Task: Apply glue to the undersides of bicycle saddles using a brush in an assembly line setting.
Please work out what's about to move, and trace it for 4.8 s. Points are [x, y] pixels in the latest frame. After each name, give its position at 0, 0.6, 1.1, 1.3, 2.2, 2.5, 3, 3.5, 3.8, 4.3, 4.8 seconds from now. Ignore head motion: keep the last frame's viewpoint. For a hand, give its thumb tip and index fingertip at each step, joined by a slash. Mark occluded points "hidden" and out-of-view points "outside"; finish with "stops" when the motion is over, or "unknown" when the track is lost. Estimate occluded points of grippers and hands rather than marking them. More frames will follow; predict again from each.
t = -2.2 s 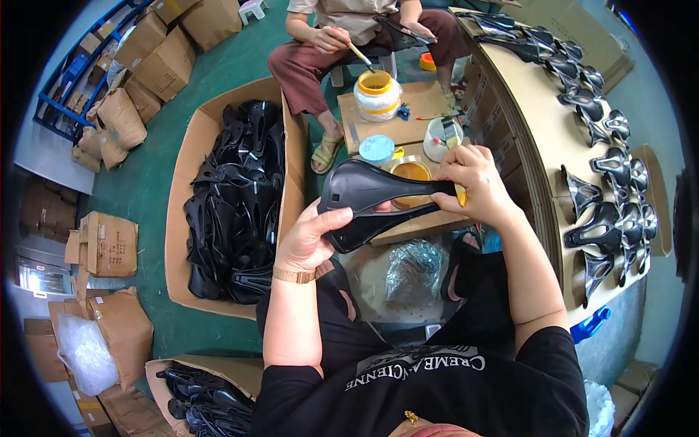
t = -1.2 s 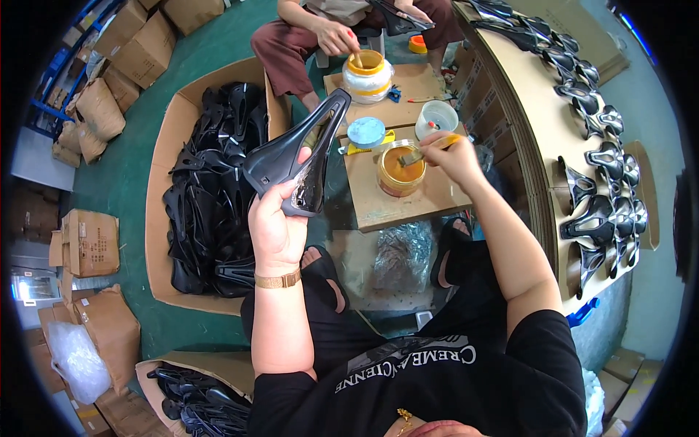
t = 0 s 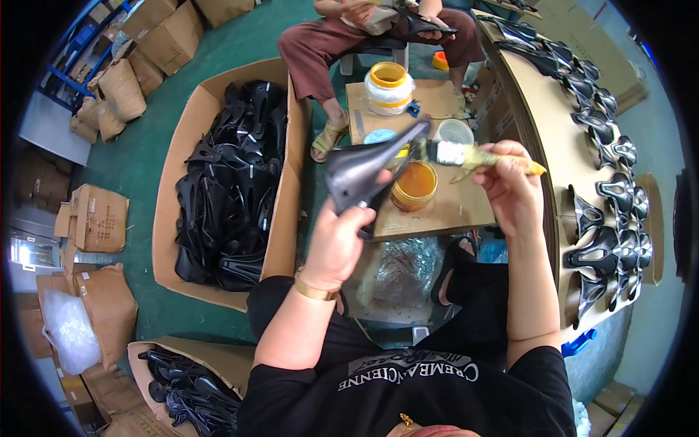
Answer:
black bicycle saddle shell: [369, 173] [389, 182] [382, 175] [381, 174] [373, 176] [388, 184] [392, 199] [398, 213] [403, 214] [397, 220] [398, 226]
yellow-handled glue brush: [481, 158] [458, 176] [442, 204] [444, 194] [476, 172] [451, 203] [469, 188] [454, 188] [472, 182] [451, 194] [455, 201]
left hand: [363, 212]/[373, 175] [383, 233]/[395, 191] [376, 230]/[380, 194] [378, 229]/[386, 187] [368, 236]/[377, 188] [381, 238]/[390, 201] [378, 239]/[401, 199] [374, 239]/[401, 203] [364, 225]/[405, 200] [333, 185]/[389, 183] [341, 183]/[394, 186]
right hand: [499, 163]/[493, 147] [451, 184]/[452, 172] [448, 214]/[443, 204] [452, 208]/[443, 201] [479, 183]/[471, 174] [454, 214]/[448, 206] [468, 202]/[472, 188] [455, 192]/[452, 177] [468, 185]/[470, 174] [453, 197]/[452, 182] [457, 204]/[456, 193]

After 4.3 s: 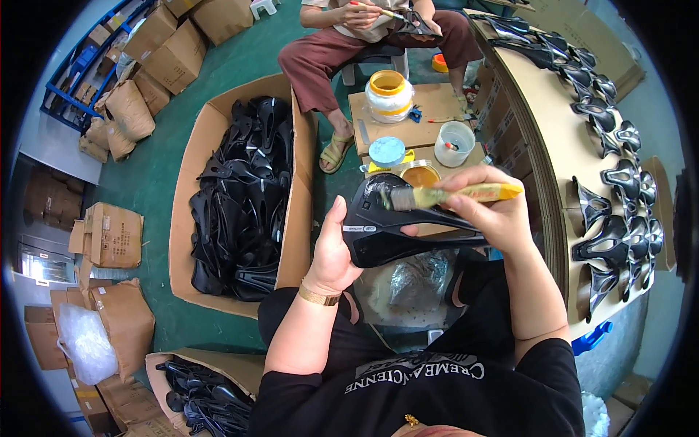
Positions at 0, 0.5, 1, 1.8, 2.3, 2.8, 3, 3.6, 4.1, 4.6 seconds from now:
black bicycle saddle shell: [402, 224] [404, 230] [405, 231] [403, 246] [404, 245] [404, 245] [400, 242] [391, 237] [388, 229] [366, 203]
yellow-handled glue brush: [451, 196] [456, 202] [462, 181] [457, 205] [465, 213] [476, 219] [470, 212] [470, 191] [485, 178] [484, 155]
left hand: [339, 193]/[393, 188] [346, 191]/[398, 191] [350, 196]/[399, 193] [361, 195]/[407, 203] [366, 195]/[411, 206] [362, 194]/[406, 202] [356, 193]/[401, 200] [338, 189]/[385, 190] [330, 186]/[383, 190] [353, 209]/[370, 187]
right hand: [453, 198]/[452, 184] [458, 205]/[457, 194] [464, 179]/[463, 169] [453, 213]/[450, 197] [462, 221]/[458, 211] [473, 228]/[466, 219] [471, 222]/[466, 211] [467, 195]/[471, 187] [489, 169]/[482, 160] [504, 147]/[491, 139]

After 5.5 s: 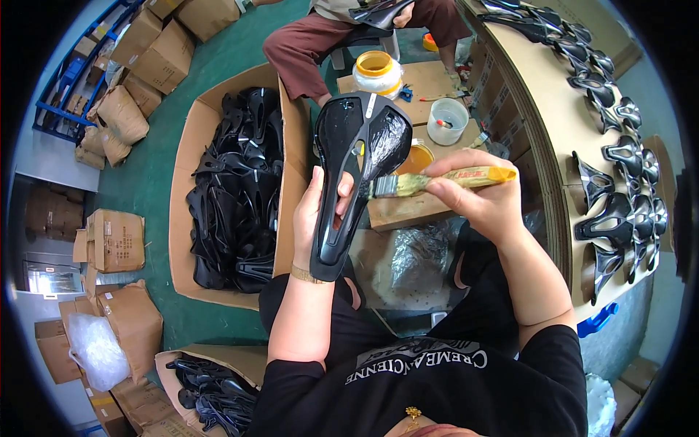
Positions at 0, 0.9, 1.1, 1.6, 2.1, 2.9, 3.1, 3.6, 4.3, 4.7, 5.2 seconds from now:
black bicycle saddle shell: [355, 166] [370, 171] [369, 171] [363, 173] [355, 166] [342, 133] [333, 135] [323, 144] [294, 156] [322, 153] [355, 148]
yellow-handled glue brush: [439, 181] [474, 162] [473, 173] [475, 167] [464, 158] [384, 159] [375, 164] [402, 170] [409, 242] [411, 164] [403, 164]
left hand: [312, 166]/[342, 192] [332, 168]/[350, 193] [330, 169]/[363, 164] [321, 166]/[331, 196] [312, 167]/[341, 154] [326, 159]/[325, 169] [325, 156]/[327, 165] [302, 161]/[312, 150] [278, 170]/[286, 164] [302, 172]/[301, 184] [339, 172]/[342, 175]
right hand: [427, 192]/[431, 175] [471, 173]/[476, 161] [472, 182]/[477, 169] [475, 173]/[478, 160] [481, 130]/[478, 140] [377, 166]/[374, 108] [367, 165]/[352, 113] [398, 165]/[379, 123] [416, 240]/[400, 215] [379, 165]/[381, 160] [370, 151]/[377, 152]

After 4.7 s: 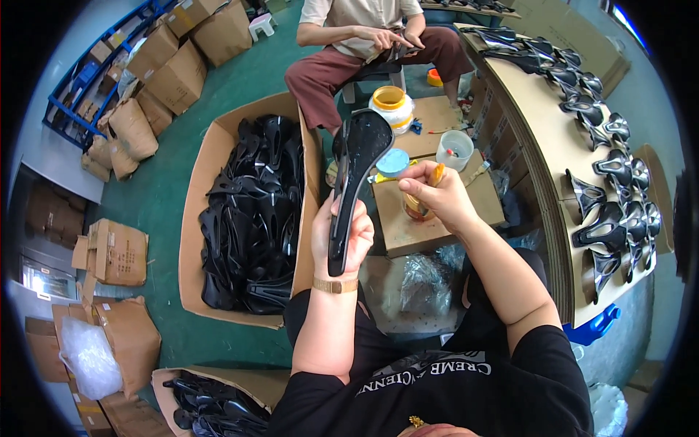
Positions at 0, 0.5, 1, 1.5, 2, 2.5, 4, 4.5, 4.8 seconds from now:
black bicycle saddle shell: [354, 173] [384, 169] [373, 167] [357, 165] [360, 172] [359, 168] [341, 168] [339, 169] [344, 166]
yellow-handled glue brush: [429, 186] [425, 184] [444, 175] [399, 216] [411, 197] [412, 205] [454, 175] [457, 170] [473, 165]
left hand: [334, 189]/[335, 199] [368, 190]/[373, 193] [359, 192]/[373, 178] [353, 190]/[361, 185] [336, 187]/[356, 174] [335, 184]/[353, 166] [315, 179]/[345, 198] [317, 177]/[352, 194] [323, 173]/[353, 185]
right hand: [402, 186]/[402, 182] [398, 171]/[402, 174] [421, 152]/[413, 162] [387, 209]/[371, 179] [395, 194]/[393, 148] [395, 199]/[396, 156] [448, 172]/[449, 172] [455, 172]/[451, 166] [480, 160]/[478, 161]

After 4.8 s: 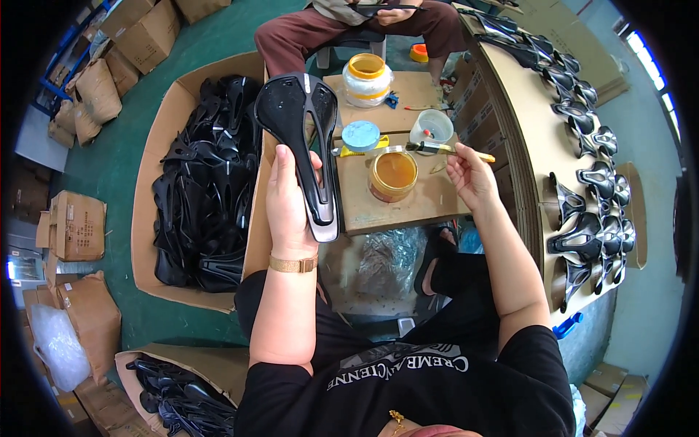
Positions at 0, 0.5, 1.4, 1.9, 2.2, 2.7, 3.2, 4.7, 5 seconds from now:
black bicycle saddle shell: [304, 140] [304, 131] [320, 126] [338, 125] [340, 128] [333, 132] [367, 137] [384, 182] [384, 187]
yellow-handled glue brush: [450, 151] [476, 141] [438, 205] [447, 186] [447, 189] [438, 212] [449, 161] [416, 241] [414, 256]
left hand: [278, 147]/[312, 163] [278, 143]/[308, 144] [293, 139]/[338, 156] [305, 141]/[343, 159] [306, 142]/[344, 152] [314, 138]/[355, 162] [343, 147]/[377, 170] [368, 165]/[396, 168] [368, 164]/[394, 175]
right hand: [459, 147]/[457, 148] [493, 151]/[490, 135] [431, 211]/[432, 197] [442, 188]/[441, 174] [440, 191]/[440, 177] [428, 216]/[429, 201] [432, 166]/[436, 149] [413, 253]/[405, 242] [406, 268]/[393, 265]

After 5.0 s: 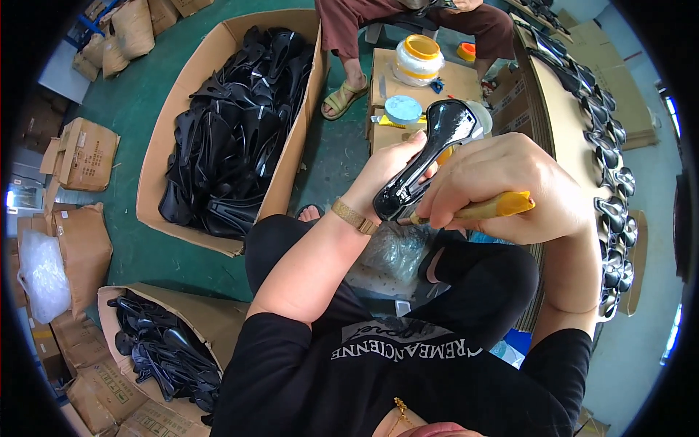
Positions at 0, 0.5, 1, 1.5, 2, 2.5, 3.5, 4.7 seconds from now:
black bicycle saddle shell: [428, 156] [426, 162] [430, 164] [430, 177] [435, 190] [440, 195] [405, 115] [390, 88]
yellow-handled glue brush: [472, 211] [471, 215] [469, 234] [474, 200] [492, 174] [507, 160] [566, 140] [434, 205]
left hand: [418, 131]/[441, 148] [422, 132]/[447, 149] [424, 136]/[452, 147] [429, 148]/[448, 161] [438, 176]/[449, 184] [434, 161]/[439, 192] [365, 112]/[395, 110] [355, 93]/[384, 79]
right hand: [459, 224]/[453, 215] [463, 222]/[456, 216] [457, 235]/[453, 226] [468, 220]/[470, 206] [482, 199]/[486, 185] [503, 178]/[503, 168] [591, 159]/[577, 146] [413, 195]/[414, 148]

